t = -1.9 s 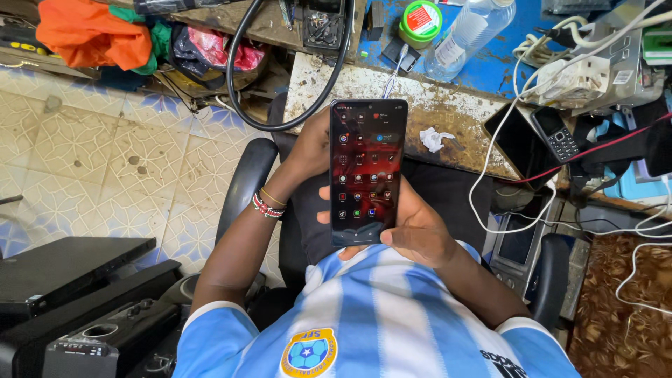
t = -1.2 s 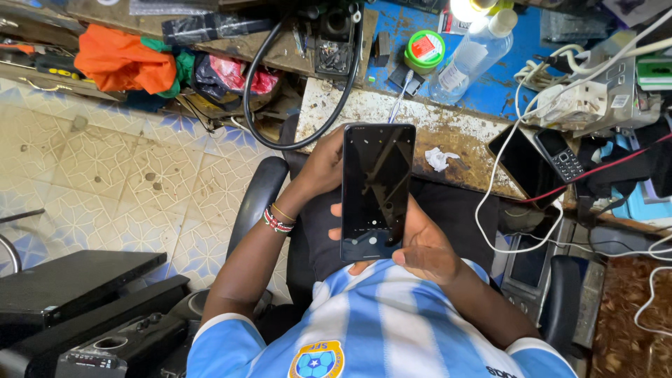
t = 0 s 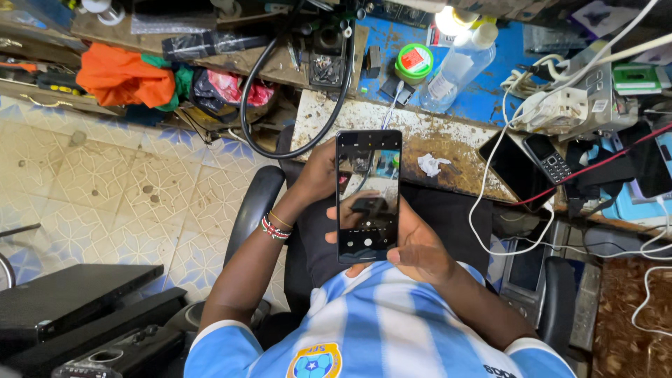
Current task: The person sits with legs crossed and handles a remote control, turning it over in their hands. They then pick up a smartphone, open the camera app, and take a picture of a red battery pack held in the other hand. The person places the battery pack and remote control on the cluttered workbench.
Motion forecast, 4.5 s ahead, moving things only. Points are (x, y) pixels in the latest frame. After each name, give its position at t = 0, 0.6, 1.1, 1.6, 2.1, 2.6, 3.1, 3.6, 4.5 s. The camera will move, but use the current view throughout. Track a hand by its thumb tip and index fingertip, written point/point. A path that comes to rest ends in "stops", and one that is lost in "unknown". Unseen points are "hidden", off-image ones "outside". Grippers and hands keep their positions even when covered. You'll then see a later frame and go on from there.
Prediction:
black smartphone with lit screen: (369, 196) (359, 195) (361, 195) (361, 195) (361, 195) (363, 195) (373, 197) (373, 196) (383, 197)
black remote control: hidden hidden hidden hidden hidden hidden hidden (364, 134) (342, 159)
left hand: (357, 163)/(361, 153) (358, 165)/(365, 151) (356, 165)/(365, 153) (359, 164)/(365, 147) (360, 165)/(364, 148) (356, 167)/(355, 162) (355, 170)/(359, 155) (362, 155)/(364, 152) (357, 130)/(353, 145)
right hand: (390, 263)/(359, 189) (380, 255)/(351, 192) (384, 256)/(348, 192) (384, 257)/(348, 190) (384, 255)/(348, 189) (385, 257)/(351, 192) (397, 258)/(360, 196) (397, 255)/(363, 193) (408, 248)/(371, 188)

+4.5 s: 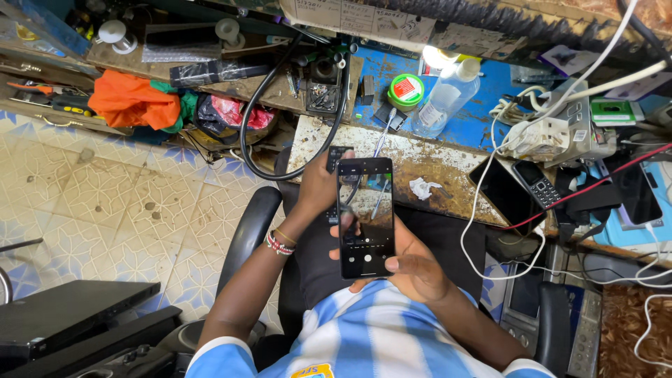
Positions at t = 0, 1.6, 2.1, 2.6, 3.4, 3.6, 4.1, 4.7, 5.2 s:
black smartphone with lit screen: (366, 218) (419, 198) (419, 192) (417, 210) (403, 210) (388, 209) (392, 211) stops
black remote control: (335, 181) (349, 139) stops
backless phone with red battery: hidden hidden hidden outside (293, 127) (288, 138) (278, 149) stops
right hand: (388, 268)/(356, 210) (440, 233)/(410, 190) (437, 226)/(410, 184) (435, 250)/(409, 199) (414, 252)/(397, 208) (403, 252)/(383, 205) (404, 250)/(389, 206) stops

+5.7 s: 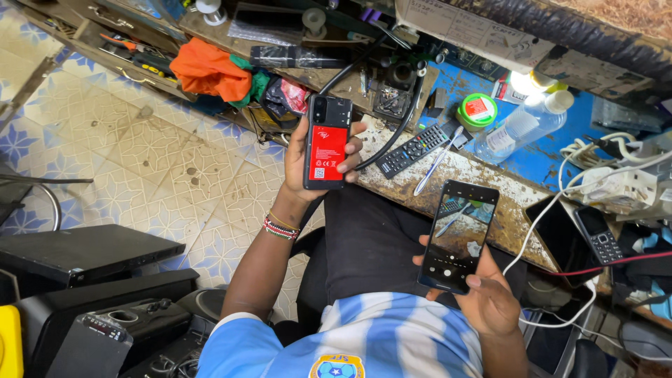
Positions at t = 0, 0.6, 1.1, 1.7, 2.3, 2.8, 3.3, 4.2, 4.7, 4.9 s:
black smartphone with lit screen: (459, 237) (452, 241) (454, 243) (453, 245) (448, 242) stops
backless phone with red battery: (328, 143) (273, 169) (262, 174) (267, 170) (275, 160) (289, 162) (290, 152) (280, 165) stops
left hand: (305, 116)/(363, 126) (240, 157)/(315, 130) (226, 161)/(302, 135) (235, 164)/(299, 143) (262, 137)/(291, 154) (286, 170)/(306, 123) (289, 162)/(290, 116) (267, 135)/(297, 124) (270, 136)/(288, 129) (270, 136)/(289, 127)

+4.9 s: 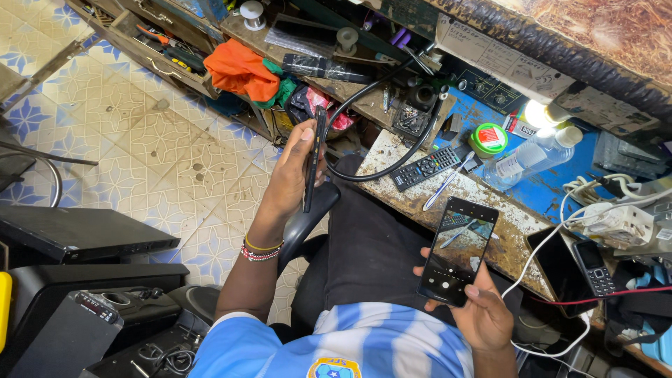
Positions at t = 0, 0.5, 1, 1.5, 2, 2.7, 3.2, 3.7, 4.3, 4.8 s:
backless phone with red battery: (314, 160) (316, 160) (322, 157) (322, 155) (318, 153) (320, 154) (317, 150) (317, 152) (309, 162) (282, 213)
left hand: (308, 131)/(324, 127) (311, 131)/(326, 128) (317, 146)/(336, 123) (324, 155)/(335, 119) (317, 148)/(335, 121) (319, 148)/(339, 124) (315, 143)/(338, 123) (318, 146)/(338, 124) (302, 180)/(336, 122) (283, 261)/(310, 140)

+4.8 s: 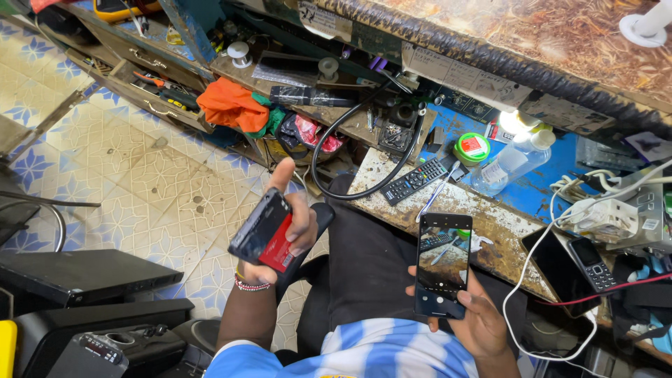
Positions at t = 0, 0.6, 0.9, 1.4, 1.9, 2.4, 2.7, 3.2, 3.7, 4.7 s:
black smartphone with lit screen: (443, 266) (444, 265) (445, 265) (444, 266) (443, 266) (446, 262) (455, 260) (479, 254) (492, 256) (539, 258)
backless phone with red battery: (267, 233) (273, 226) (265, 238) (271, 233) (298, 190) (324, 165) (327, 167) (377, 170) (442, 165) (439, 169)
left hand: (269, 278)/(290, 164) (276, 272)/(307, 156) (273, 285)/(291, 175) (277, 279)/(301, 171) (309, 217)/(326, 146) (321, 145)/(325, 158) (332, 154)/(331, 149) (396, 183)/(370, 141) (437, 187)/(435, 141) (434, 191)/(430, 150)
right hand: (460, 292)/(438, 255) (461, 292)/(440, 253) (461, 292)/(440, 254) (461, 292)/(440, 255) (460, 291)/(440, 254) (462, 290)/(438, 255) (473, 287)/(447, 253) (495, 287)/(474, 252) (507, 288)/(485, 253) (548, 290)/(538, 256)

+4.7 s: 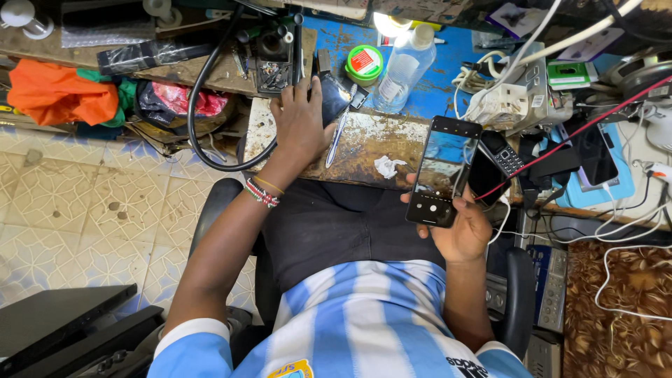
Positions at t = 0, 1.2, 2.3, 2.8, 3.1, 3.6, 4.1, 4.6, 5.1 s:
black smartphone with lit screen: (443, 171) (389, 190) (351, 125) (350, 124) (348, 125) (353, 122) (354, 121) (354, 124) (354, 127)
black remote control: (279, 141) (279, 141) (279, 154) (281, 158) (280, 161) (265, 169) (242, 192) (208, 148) (232, 158)
backless phone with red battery: (332, 100) (302, 117) stops
left hand: (335, 127)/(315, 79) (310, 145)/(281, 111) (312, 156)/(283, 124) (316, 163)/(290, 136) (313, 165)/(291, 135) (302, 177)/(284, 147) (264, 190)/(270, 167) (245, 146)/(265, 134) (271, 131)/(290, 121)
right hand: (456, 202)/(442, 169) (404, 210)/(383, 181) (346, 138)/(326, 132) (345, 132)/(331, 127) (344, 130)/(333, 126) (354, 127)/(338, 125) (353, 126)/(339, 124) (352, 127)/(342, 126) (353, 131)/(342, 128)

